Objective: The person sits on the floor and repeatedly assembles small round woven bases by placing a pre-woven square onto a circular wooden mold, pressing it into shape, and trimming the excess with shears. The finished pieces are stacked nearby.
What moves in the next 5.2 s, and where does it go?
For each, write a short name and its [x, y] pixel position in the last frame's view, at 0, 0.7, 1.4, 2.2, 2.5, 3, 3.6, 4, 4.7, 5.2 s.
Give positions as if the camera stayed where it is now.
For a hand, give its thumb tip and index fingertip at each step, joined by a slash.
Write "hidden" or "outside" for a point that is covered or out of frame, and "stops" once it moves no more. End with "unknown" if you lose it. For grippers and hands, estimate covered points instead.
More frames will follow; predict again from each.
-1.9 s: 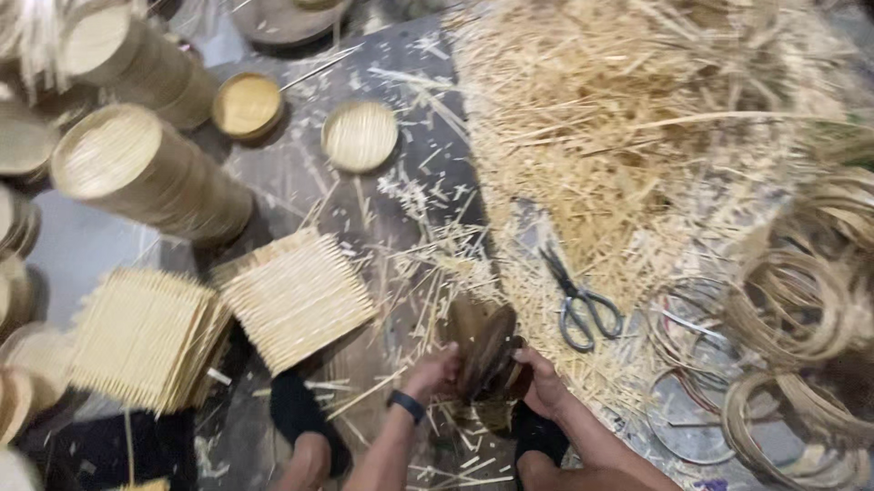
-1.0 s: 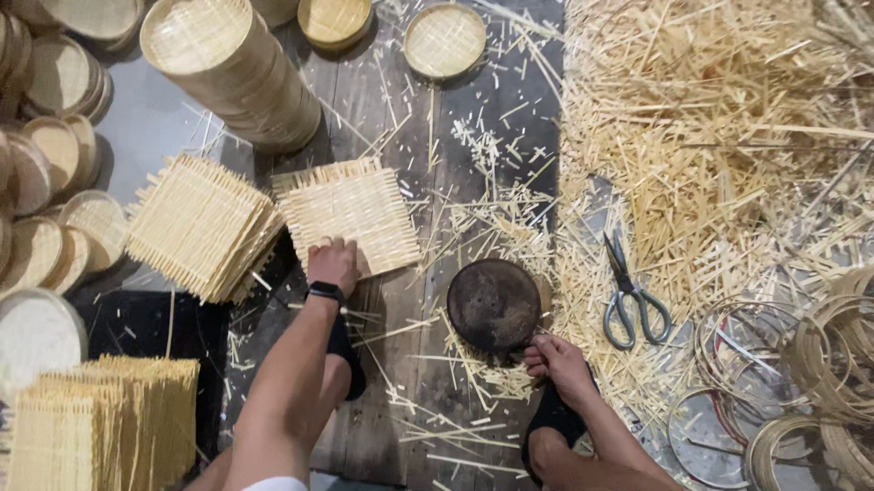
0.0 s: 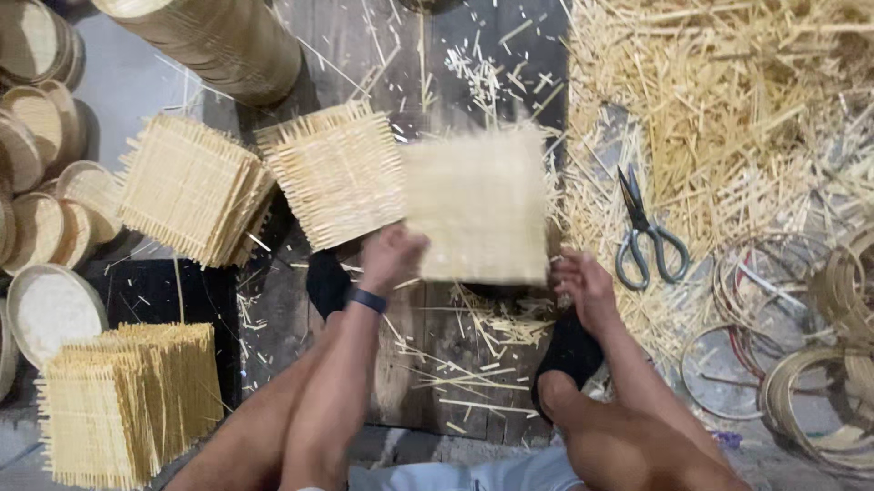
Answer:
woven bamboo square: [477, 205] [502, 246] [515, 245] stops
thin bamboo hoop: hidden hidden outside [675, 237] [621, 252] [594, 260] [564, 259] [544, 253] [510, 245] [505, 244]
left hand: [421, 241]/[414, 238] [456, 261]/[449, 260] [437, 249]/[427, 242] [551, 200]/[576, 209] [510, 240]/[529, 263] [493, 243]/[512, 257] [548, 273]/[537, 254] [458, 206]/[476, 215] [460, 244]/[455, 234] [454, 241]/[450, 232]
right hand: [584, 257]/[561, 257] [543, 263]/[555, 251] [852, 302]/outside [803, 205]/[809, 210] [756, 171]/[745, 222] [750, 194]/[723, 236] [679, 209]/[627, 226] [651, 212]/[606, 231] [562, 240]/[567, 228] [554, 240]/[561, 232]

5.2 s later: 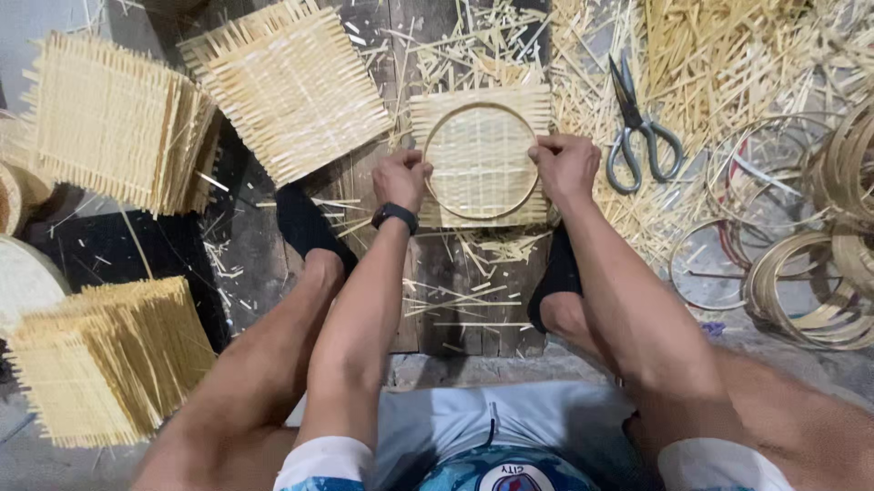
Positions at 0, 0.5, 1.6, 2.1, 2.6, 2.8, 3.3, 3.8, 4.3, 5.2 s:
woven bamboo square: [481, 158] [481, 158] [497, 144] [495, 138] [489, 146] [490, 159] [489, 160] [480, 168] [499, 165] hidden
thin bamboo hoop: [481, 161] [481, 161] [496, 158] [492, 150] [492, 156] [490, 166] [488, 165] [480, 172] [499, 165] hidden
left hand: [424, 165]/[418, 156] [427, 166]/[419, 159] [486, 108]/[481, 100] [482, 103]/[479, 99] [483, 105]/[480, 98] [487, 103]/[482, 106] [471, 110]/[463, 95] [434, 146]/[438, 160] [457, 161]/[446, 151] [423, 205]/[421, 197]
right hand: [535, 149]/[542, 138] [535, 149]/[541, 139] [468, 219]/[475, 163] [470, 206]/[467, 162] [484, 154]/[489, 117] [503, 107]/[511, 110] [476, 93]/[473, 100] [434, 112]/[459, 114] [623, 79]/[623, 92] [471, 208]/[475, 134]

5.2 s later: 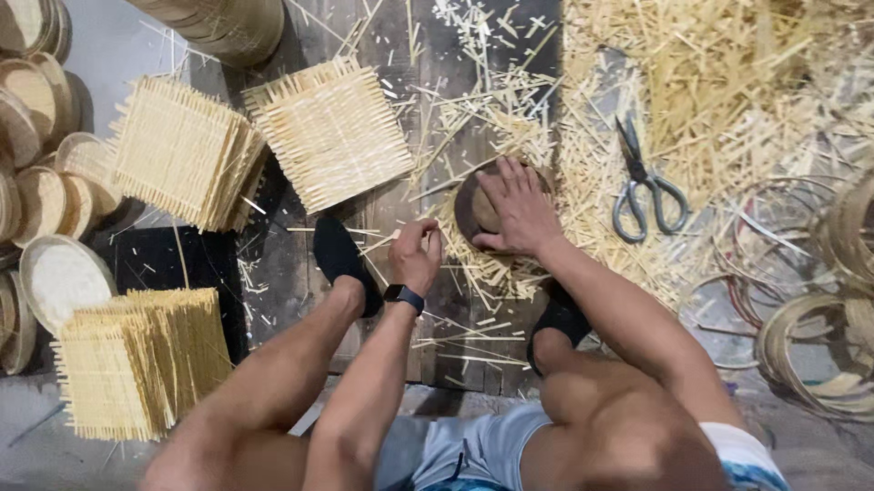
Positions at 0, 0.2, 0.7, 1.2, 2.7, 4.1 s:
dark round wooden mold: [500, 207] [498, 203] [508, 200] [508, 195] [517, 202] [518, 210]
gray-handled metal shears: [640, 179] [640, 179] [640, 179] [637, 202] [590, 196] [576, 190]
left hand: [435, 232]/[433, 224] [416, 221]/[416, 217] [479, 218]/[459, 202] [516, 239]/[505, 171] [534, 237]/[499, 185] [511, 248]/[517, 183]
right hand: [478, 237]/[485, 172] [479, 232]/[473, 176] [540, 178]/[562, 163] [630, 246]/[641, 229] [601, 203]/[623, 198] [607, 200]/[615, 197]

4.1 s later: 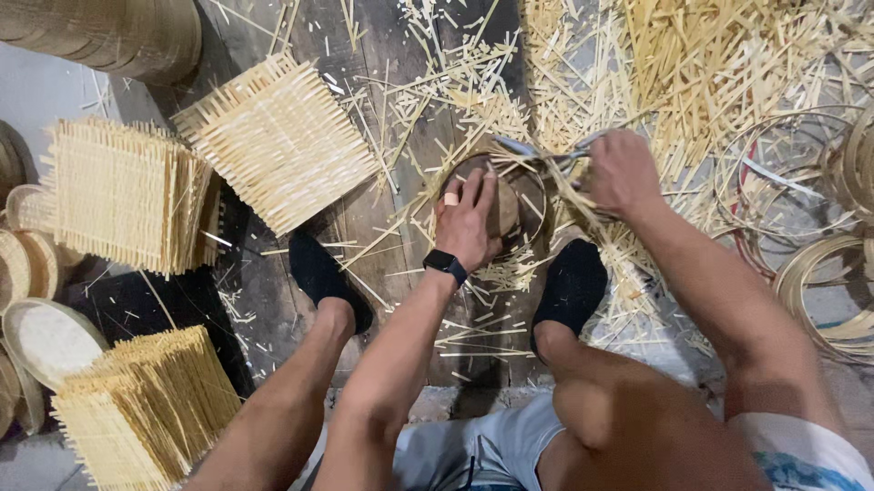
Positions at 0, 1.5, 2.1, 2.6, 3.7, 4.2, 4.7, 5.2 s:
dark round wooden mold: [494, 202] [491, 203] [493, 199] [506, 211] [501, 215] [497, 211] [491, 201] [489, 220]
thin bamboo hoop: hidden hidden hidden hidden [502, 215] [500, 210] [497, 199] [488, 200]
gray-handled metal shears: [560, 160] [577, 180] [631, 195] [753, 68] [625, 154] stops
bunch of bamboo trimmings: [574, 194] [546, 140] [599, 135] [800, 11] hidden hidden hidden hidden
left hand: [494, 243]/[488, 172] [511, 235]/[496, 170] [509, 236]/[498, 170] [507, 218]/[478, 168] [473, 171]/[463, 162] [449, 216]/[443, 220] [474, 245]/[480, 252] [464, 235]/[460, 222]
right hand: [595, 168]/[605, 163] [584, 181]/[605, 173] [621, 210]/[629, 212] [733, 86]/[760, 102] [537, 192]/[546, 187] [546, 207]/[548, 212] [534, 222]/[535, 230] [508, 235]/[542, 185]

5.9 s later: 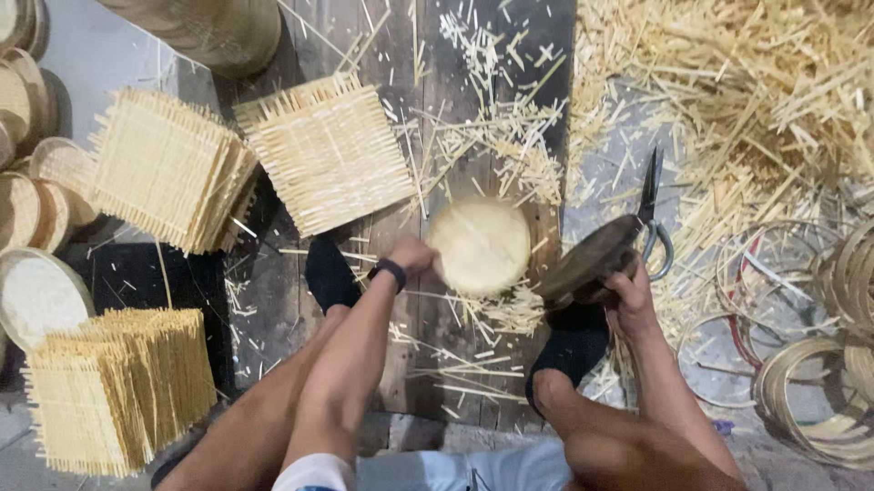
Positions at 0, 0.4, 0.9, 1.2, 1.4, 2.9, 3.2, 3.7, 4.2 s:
dark round wooden mold: [589, 259] [543, 254] [487, 234] [487, 236] [487, 236] hidden hidden hidden hidden
woven bamboo square: [332, 160] [332, 160] [332, 151] [330, 133] [440, 167] [509, 215] stops
thin bamboo hoop: hidden hidden hidden hidden hidden hidden [795, 287] [596, 406] [565, 297]
left hand: [435, 250]/[424, 248] [511, 239]/[506, 256] [347, 191]/[343, 172] [350, 179]/[351, 168] [432, 237]/[436, 220] [555, 292]/[579, 279] [583, 320]/[615, 310] [531, 219]/[548, 287] [485, 220]/[513, 240]
right hand: [610, 276]/[608, 244] [579, 249]/[553, 241] [538, 254]/[537, 266] [553, 254]/[546, 264] [578, 236]/[558, 236] [772, 302]/[780, 304] [843, 289]/[842, 279] [530, 315]/[556, 306] [649, 190]/[630, 210]

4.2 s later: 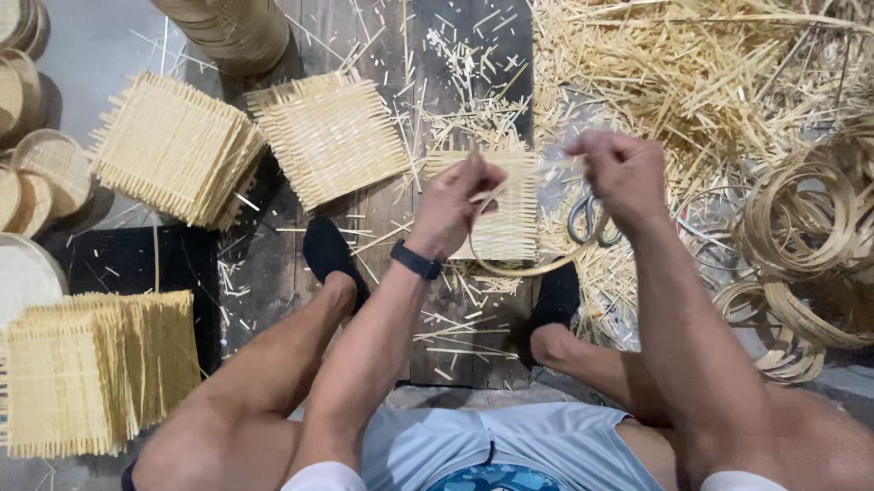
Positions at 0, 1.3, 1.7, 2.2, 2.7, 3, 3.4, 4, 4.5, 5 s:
woven bamboo square: [482, 205] [482, 205] [482, 205] [482, 205] [482, 205] [482, 205] [482, 205] [484, 182] [475, 200] [478, 198]
thin bamboo hoop: [535, 218] [500, 209] [480, 190] [472, 208] [473, 202] [476, 204] [478, 206] [480, 192] [475, 208] [477, 203]
left hand: [473, 152]/[493, 175] [437, 150]/[433, 175] [408, 155]/[414, 177] [427, 209]/[421, 207] [430, 202]/[421, 202] [431, 206]/[422, 203] [433, 206]/[422, 203] [469, 154]/[464, 152] [471, 165]/[462, 169] [466, 162]/[456, 157]
right hand: [587, 128]/[575, 150] [567, 152]/[552, 189] [555, 159]/[540, 176] [516, 199]/[521, 193] [518, 194]/[521, 191] [521, 195]/[526, 191] [522, 198]/[528, 193] [450, 244]/[450, 201] [490, 153]/[495, 167] [479, 142]/[476, 152]

